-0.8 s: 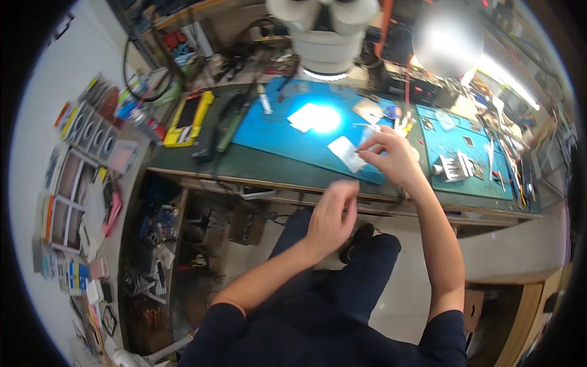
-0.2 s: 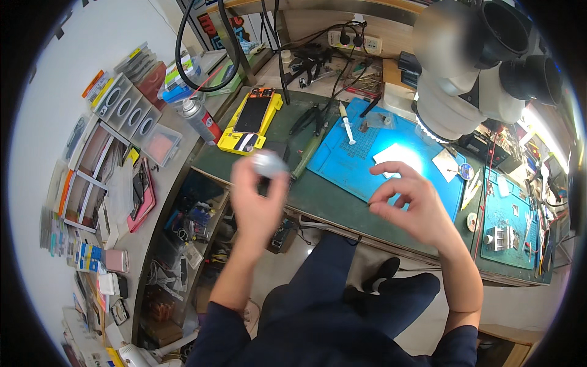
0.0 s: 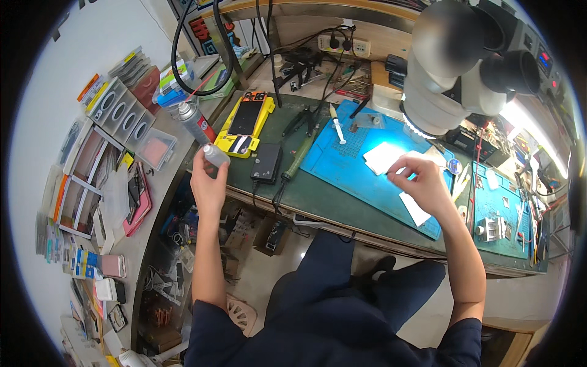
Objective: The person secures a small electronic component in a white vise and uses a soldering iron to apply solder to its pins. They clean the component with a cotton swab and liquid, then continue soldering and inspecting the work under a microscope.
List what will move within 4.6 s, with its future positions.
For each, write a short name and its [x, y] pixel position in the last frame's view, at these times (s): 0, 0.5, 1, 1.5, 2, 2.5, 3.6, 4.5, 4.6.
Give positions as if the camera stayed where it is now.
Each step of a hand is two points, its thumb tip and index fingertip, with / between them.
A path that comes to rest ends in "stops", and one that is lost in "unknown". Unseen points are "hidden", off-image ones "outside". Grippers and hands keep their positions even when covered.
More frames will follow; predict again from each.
small translucent plastic bottle: [216, 157] [272, 118] stops
cotton swab: [395, 174] [412, 158] hidden hidden hidden hidden hidden hidden hidden
left hand: [226, 163]/[207, 148] [273, 125]/[265, 102] [344, 172]/[336, 132] [378, 178]/[379, 155] [374, 151]/[368, 150] [372, 148]/[375, 152] [368, 178]/[373, 161] [377, 168]/[376, 162] [377, 167]/[376, 160]
right hand: [394, 178]/[393, 175] [408, 158]/[409, 156] [382, 159]/[384, 159] [401, 156]/[402, 161] [412, 146]/[409, 148] [416, 141]/[411, 145] [401, 167]/[397, 161] [387, 175]/[386, 168] [386, 176]/[385, 168]

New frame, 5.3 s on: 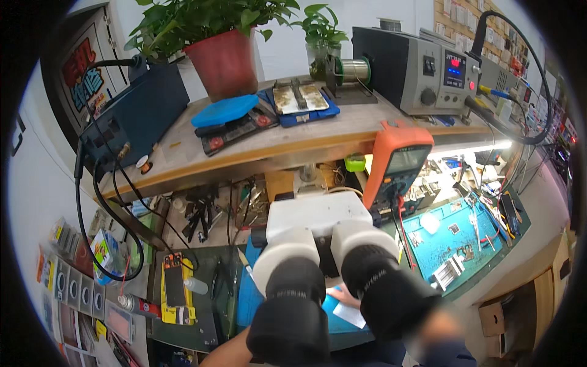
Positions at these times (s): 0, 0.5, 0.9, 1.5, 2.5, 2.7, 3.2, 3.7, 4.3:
black microscope focus knob: [284, 196] [284, 196] [284, 196] [284, 196] [282, 209] stops
left hand: [303, 292]/[300, 283] [300, 289]/[297, 278] [297, 290]/[293, 277] [262, 268]/[260, 251] [284, 210]/[277, 203] [285, 218]/[281, 198] [281, 216]/[279, 195] [285, 223]/[278, 199] [287, 226]/[277, 199]
right hand: [325, 291]/[323, 269] [331, 298]/[324, 276] [332, 298]/[325, 275] [333, 296]/[324, 279] [334, 300]/[326, 282] [332, 303]/[326, 281] [331, 305]/[326, 283] stops

